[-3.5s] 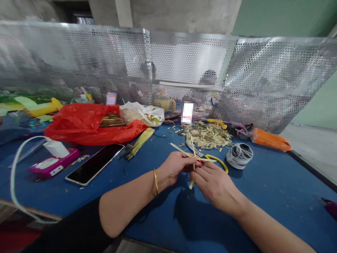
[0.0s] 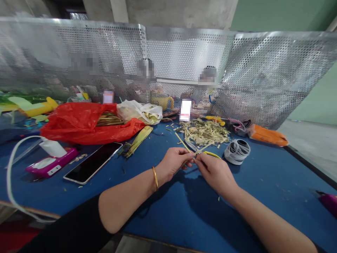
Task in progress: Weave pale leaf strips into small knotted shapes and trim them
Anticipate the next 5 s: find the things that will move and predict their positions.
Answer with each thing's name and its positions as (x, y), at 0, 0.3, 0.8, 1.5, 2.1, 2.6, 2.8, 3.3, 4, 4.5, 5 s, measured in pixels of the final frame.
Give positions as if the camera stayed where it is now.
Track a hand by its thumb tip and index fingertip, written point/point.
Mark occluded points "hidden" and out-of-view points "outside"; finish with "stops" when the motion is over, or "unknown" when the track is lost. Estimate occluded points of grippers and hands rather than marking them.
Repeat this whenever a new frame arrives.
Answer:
left hand: (198, 155)/(194, 159) (195, 151)/(194, 155) (196, 150)/(196, 156) (201, 155)/(198, 163) (198, 159)/(199, 168) (200, 160)/(197, 161) (201, 164)/(201, 162) (198, 157)/(197, 157) (200, 160)/(200, 161) (202, 163)/(199, 159) (196, 157)/(195, 155)
right hand: (197, 161)/(199, 168) (200, 156)/(201, 168) (197, 159)/(199, 168) (220, 143)/(214, 140) (203, 157)/(202, 159) (193, 167)/(190, 165) (188, 173)/(186, 174) (200, 156)/(200, 160) (199, 157)/(198, 161) (198, 155)/(202, 163) (204, 161)/(200, 160)

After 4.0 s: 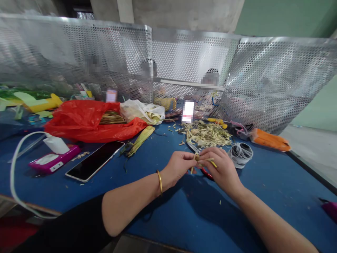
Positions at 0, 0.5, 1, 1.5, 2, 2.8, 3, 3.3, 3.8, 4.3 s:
pale woven leaf strips: (196, 158) (197, 160) (198, 156) (199, 160) (197, 163) (200, 170) (204, 176) (202, 177) (201, 171) (198, 164)
left hand: (202, 162)/(203, 163) (205, 165)/(201, 161) (199, 159)/(197, 157) (199, 165)/(195, 158) (199, 165)/(196, 159) (201, 172)/(201, 171) (203, 182)/(204, 184) (212, 178)/(207, 185) (204, 170)/(205, 178) (204, 166)/(203, 173)

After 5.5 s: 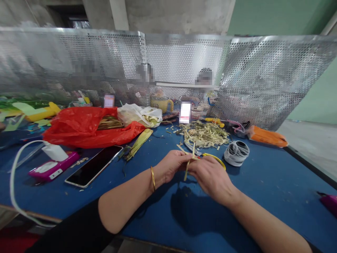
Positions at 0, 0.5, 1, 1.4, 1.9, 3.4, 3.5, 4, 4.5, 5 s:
pale woven leaf strips: (191, 157) (189, 157) (197, 174) (199, 179) (195, 168) (192, 156) (190, 155) (191, 157) (194, 162) (196, 164)
left hand: (199, 156)/(197, 161) (198, 157)/(194, 161) (206, 173)/(204, 183) (206, 179)/(208, 188) (201, 164)/(199, 171) (198, 157)/(196, 158) (195, 153)/(195, 157) (194, 157)/(193, 157) (200, 158)/(198, 164) (201, 161)/(198, 169)
right hand: (193, 170)/(190, 169) (195, 165)/(203, 176) (196, 161)/(198, 169) (196, 159)/(202, 166) (201, 160)/(204, 168) (193, 170)/(190, 167) (198, 160)/(197, 157) (195, 165)/(200, 176) (199, 154)/(201, 161) (200, 153)/(204, 163)

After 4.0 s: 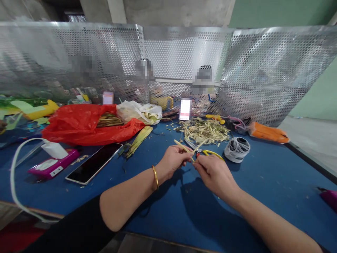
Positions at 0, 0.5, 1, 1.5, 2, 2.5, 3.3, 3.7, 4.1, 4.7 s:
pale woven leaf strips: (192, 154) (194, 159) (196, 160) (196, 169) (198, 169) (197, 164) (192, 155) (189, 153) (190, 153) (198, 172)
left hand: (195, 154)/(194, 153) (201, 155)/(198, 161) (202, 158)/(198, 166) (206, 166)/(197, 175) (205, 170)/(203, 177) (204, 164)/(202, 169) (200, 160)/(197, 159) (195, 155)/(192, 154) (193, 153)/(191, 155) (201, 170)/(200, 172)
right hand: (196, 162)/(201, 172) (200, 150)/(202, 158) (201, 149)/(204, 160) (200, 154)/(198, 156) (198, 154)/(203, 163) (200, 151)/(205, 161) (189, 174)/(189, 175) (190, 167)/(188, 162) (195, 160)/(199, 167) (199, 154)/(201, 157)

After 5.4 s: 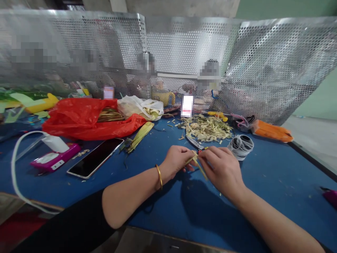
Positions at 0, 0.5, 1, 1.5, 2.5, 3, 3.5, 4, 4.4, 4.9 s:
pale woven leaf strips: (195, 158) (194, 154) (198, 153) (199, 154) (199, 154) (196, 150) (197, 154) (198, 156) (201, 164) (202, 170)
left hand: (200, 153)/(196, 160) (196, 152)/(198, 155) (203, 159)/(202, 156) (202, 154)/(200, 154) (201, 159)/(202, 156) (196, 152)/(192, 147) (198, 156)/(197, 154) (199, 158)/(198, 157) (202, 165)/(202, 165) (212, 170)/(205, 174)
right hand: (200, 157)/(199, 160) (198, 159)/(198, 162) (188, 171)/(186, 173) (201, 149)/(204, 156) (203, 152)/(208, 161) (201, 153)/(203, 153) (202, 150)/(201, 152) (199, 154)/(202, 151) (199, 154)/(202, 158) (198, 154)/(201, 159)

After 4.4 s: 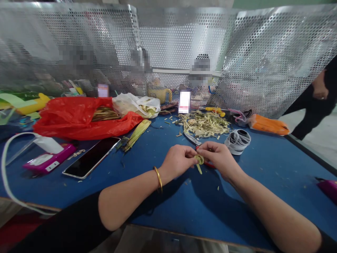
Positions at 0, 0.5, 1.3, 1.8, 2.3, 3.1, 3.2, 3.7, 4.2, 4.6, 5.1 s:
pale woven leaf strips: (199, 160) (200, 166) (194, 155) (194, 154) (192, 149) (191, 145) (190, 145) (191, 147) (198, 165) (197, 166) (195, 156)
left hand: (199, 161)/(200, 161) (210, 166)/(203, 170) (198, 155)/(195, 158) (202, 155)/(194, 160) (199, 153)/(194, 156) (197, 144)/(195, 146) (195, 141)/(193, 146) (199, 148)/(194, 150) (207, 163)/(201, 168) (207, 165)/(202, 170) (202, 155)/(195, 161)
right hand: (196, 150)/(200, 154) (195, 150)/(199, 155) (196, 149)/(199, 155) (202, 147)/(203, 152) (188, 165)/(187, 165) (199, 148)/(197, 146) (199, 147)/(199, 150) (195, 156)/(198, 165) (195, 151)/(199, 156) (197, 147)/(200, 154) (197, 148)/(201, 154)

